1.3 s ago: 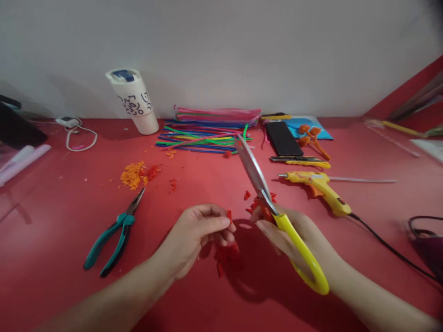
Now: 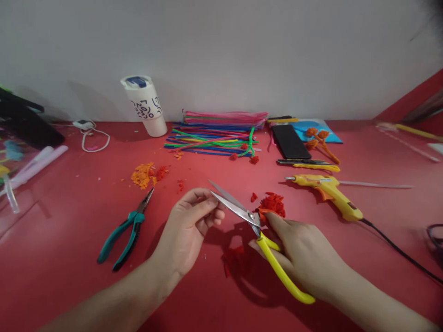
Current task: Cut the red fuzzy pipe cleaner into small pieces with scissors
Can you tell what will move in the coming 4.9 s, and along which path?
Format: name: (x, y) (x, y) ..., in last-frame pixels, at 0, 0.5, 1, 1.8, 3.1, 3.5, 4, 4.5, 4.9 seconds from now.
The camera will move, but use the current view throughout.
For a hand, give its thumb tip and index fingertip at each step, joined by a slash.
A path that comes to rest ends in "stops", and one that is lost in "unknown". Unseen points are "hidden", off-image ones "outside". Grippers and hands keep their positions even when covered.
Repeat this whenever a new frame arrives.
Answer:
yellow-handled scissors: (259, 231) (260, 236) (259, 235) (259, 234) (269, 219) (258, 223) (253, 230) stops
small red pipe cleaner piece: (218, 197) (212, 192) (211, 191) (210, 191) (249, 230) (219, 198) (208, 191) stops
left hand: (218, 201)/(214, 201) (215, 199)/(214, 196) (214, 198)/(212, 194) (213, 197)/(211, 193) (255, 235)/(250, 235) (220, 204)/(220, 206) (211, 199)/(212, 201) (211, 198)/(212, 198) (209, 195)/(210, 199)
right hand: (259, 239)/(272, 239) (258, 241)/(269, 239) (257, 240)/(269, 240) (255, 240)/(273, 244) (256, 231)/(261, 235) (259, 231)/(267, 227) (253, 237)/(266, 234) (252, 238)/(268, 237) (252, 236)/(270, 239)

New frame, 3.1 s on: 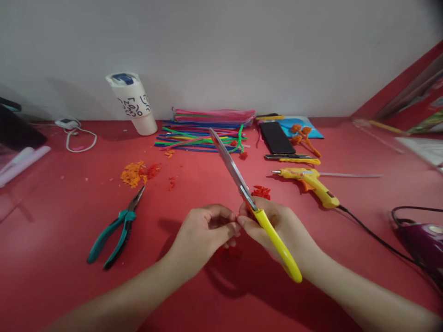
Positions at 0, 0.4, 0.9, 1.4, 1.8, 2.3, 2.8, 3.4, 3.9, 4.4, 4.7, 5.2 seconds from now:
yellow-handled scissors: (255, 209) (246, 214) (241, 221) (240, 221) (241, 219) (248, 210) (259, 199) (250, 209) (244, 218) (239, 220) stops
small red pipe cleaner piece: (237, 220) (208, 191) (196, 186) (195, 184) (195, 184) (210, 192) (240, 221) (229, 211) (200, 185) (196, 185) stops
left hand: (242, 224)/(237, 225) (209, 197)/(209, 199) (200, 193)/(201, 195) (200, 192)/(201, 192) (198, 189)/(199, 193) (211, 196)/(211, 199) (243, 227)/(240, 229) (232, 215)/(230, 217) (203, 191)/(204, 194) (198, 191)/(200, 194) stops
right hand: (243, 221)/(247, 225) (247, 221)/(254, 217) (241, 227)/(254, 224) (240, 228)/(255, 226) (240, 226)/(257, 229) (244, 217)/(258, 225) (241, 220)/(248, 225) (240, 223)/(257, 225) (243, 226)/(258, 224) (240, 228)/(254, 224) stops

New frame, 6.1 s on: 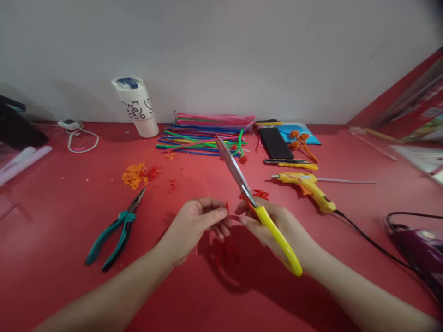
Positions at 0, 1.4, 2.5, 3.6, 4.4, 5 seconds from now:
yellow-handled scissors: (255, 206) (251, 207) (248, 213) (250, 210) (249, 216) (243, 223)
small red pipe cleaner piece: hidden (221, 243) (237, 227) (238, 223) (212, 195) (201, 188)
left hand: (227, 211)/(228, 215) (212, 240)/(218, 246) (235, 231)/(237, 230) (239, 227)/(237, 224) (215, 201)/(212, 201) (204, 194)/(206, 195)
right hand: (244, 219)/(242, 217) (252, 217)/(267, 221) (243, 230)/(250, 232) (241, 226)/(248, 228) (243, 228)/(258, 225) (246, 229)/(256, 228)

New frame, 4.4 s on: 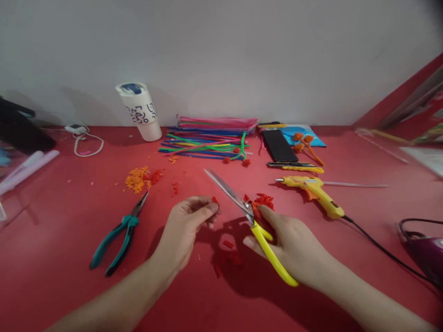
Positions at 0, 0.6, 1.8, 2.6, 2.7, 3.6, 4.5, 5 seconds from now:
yellow-handled scissors: (253, 222) (247, 229) (246, 227) (267, 207) (266, 209) (250, 231) (250, 232) (248, 226)
small red pipe cleaner piece: (215, 201) (204, 194) (201, 191) (244, 232) (245, 231) (205, 194) stops
left hand: (218, 206)/(215, 207) (206, 200)/(209, 200) (206, 197)/(207, 199) (248, 236)/(248, 242) (249, 237)/(246, 237) (208, 199)/(209, 199) (208, 199)/(208, 202) (209, 200)/(209, 202)
right hand: (246, 235)/(262, 232) (250, 236)/(260, 234) (245, 233)/(264, 237) (246, 228)/(254, 236) (247, 231)/(253, 235) (251, 235)/(259, 233) (249, 236)/(261, 238) (244, 236)/(258, 233)

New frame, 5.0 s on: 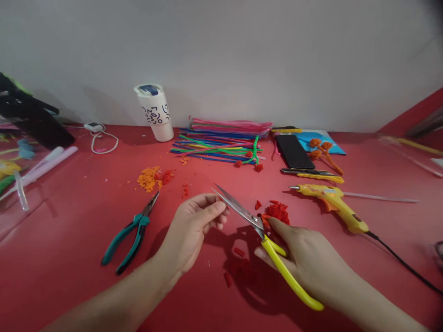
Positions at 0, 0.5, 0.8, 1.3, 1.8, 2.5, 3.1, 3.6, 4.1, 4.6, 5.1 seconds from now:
yellow-handled scissors: (262, 234) (290, 212) (279, 223) (268, 234) (263, 239) (265, 241) (265, 240) (273, 222) (288, 217) (273, 223) (257, 236)
small red pipe cleaner piece: (221, 199) (260, 236) (260, 239) (228, 204) (219, 197) (220, 197) (219, 198) (238, 213) (258, 240) (241, 215) (216, 198)
left hand: (225, 205)/(224, 207) (261, 240)/(261, 246) (263, 245)/(260, 246) (232, 211)/(228, 209) (223, 205)/(225, 203) (226, 204)/(228, 204) (226, 205)/(226, 204) (240, 218)/(240, 219) (262, 246)/(260, 248) (245, 222)/(241, 221) (219, 204)/(219, 205)
right hand: (259, 245)/(272, 242) (265, 230)/(262, 232) (264, 241)/(270, 244) (265, 246)/(282, 245) (263, 246)/(274, 245) (266, 246)/(276, 246) (264, 245)/(280, 249) (262, 235)/(270, 242) (261, 236)/(266, 243) (263, 237)/(278, 239) (263, 242)/(271, 239)

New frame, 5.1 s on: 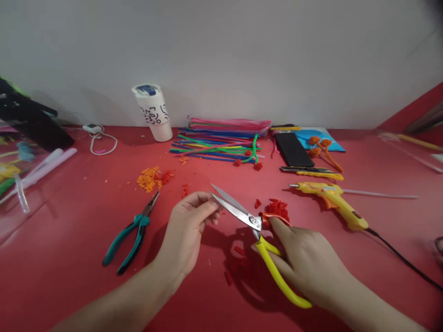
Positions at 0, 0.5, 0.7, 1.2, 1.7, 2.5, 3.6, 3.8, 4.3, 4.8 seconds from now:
yellow-handled scissors: (257, 234) (256, 236) (255, 236) (260, 232) (279, 213) (282, 207) (284, 196) (295, 191) (295, 196) (288, 199)
small red pipe cleaner piece: (215, 197) (213, 195) (212, 195) (212, 194) (241, 214) (252, 228) hidden hidden hidden hidden
left hand: (218, 203)/(218, 204) (216, 203)/(217, 204) (215, 203)/(216, 205) (214, 199)/(213, 203) (241, 221)/(241, 219) (253, 232)/(252, 236) (213, 205)/(214, 200) (226, 213)/(221, 198) (256, 225)/(235, 188) (217, 201)/(229, 196)
right hand: (262, 240)/(271, 237) (258, 244)/(272, 244) (256, 244)/(271, 244) (259, 239)/(277, 248) (263, 231)/(260, 229) (266, 225)/(269, 225) (284, 212)/(296, 218) (291, 208)/(293, 211) (290, 209)/(291, 214) (284, 214)/(292, 220)

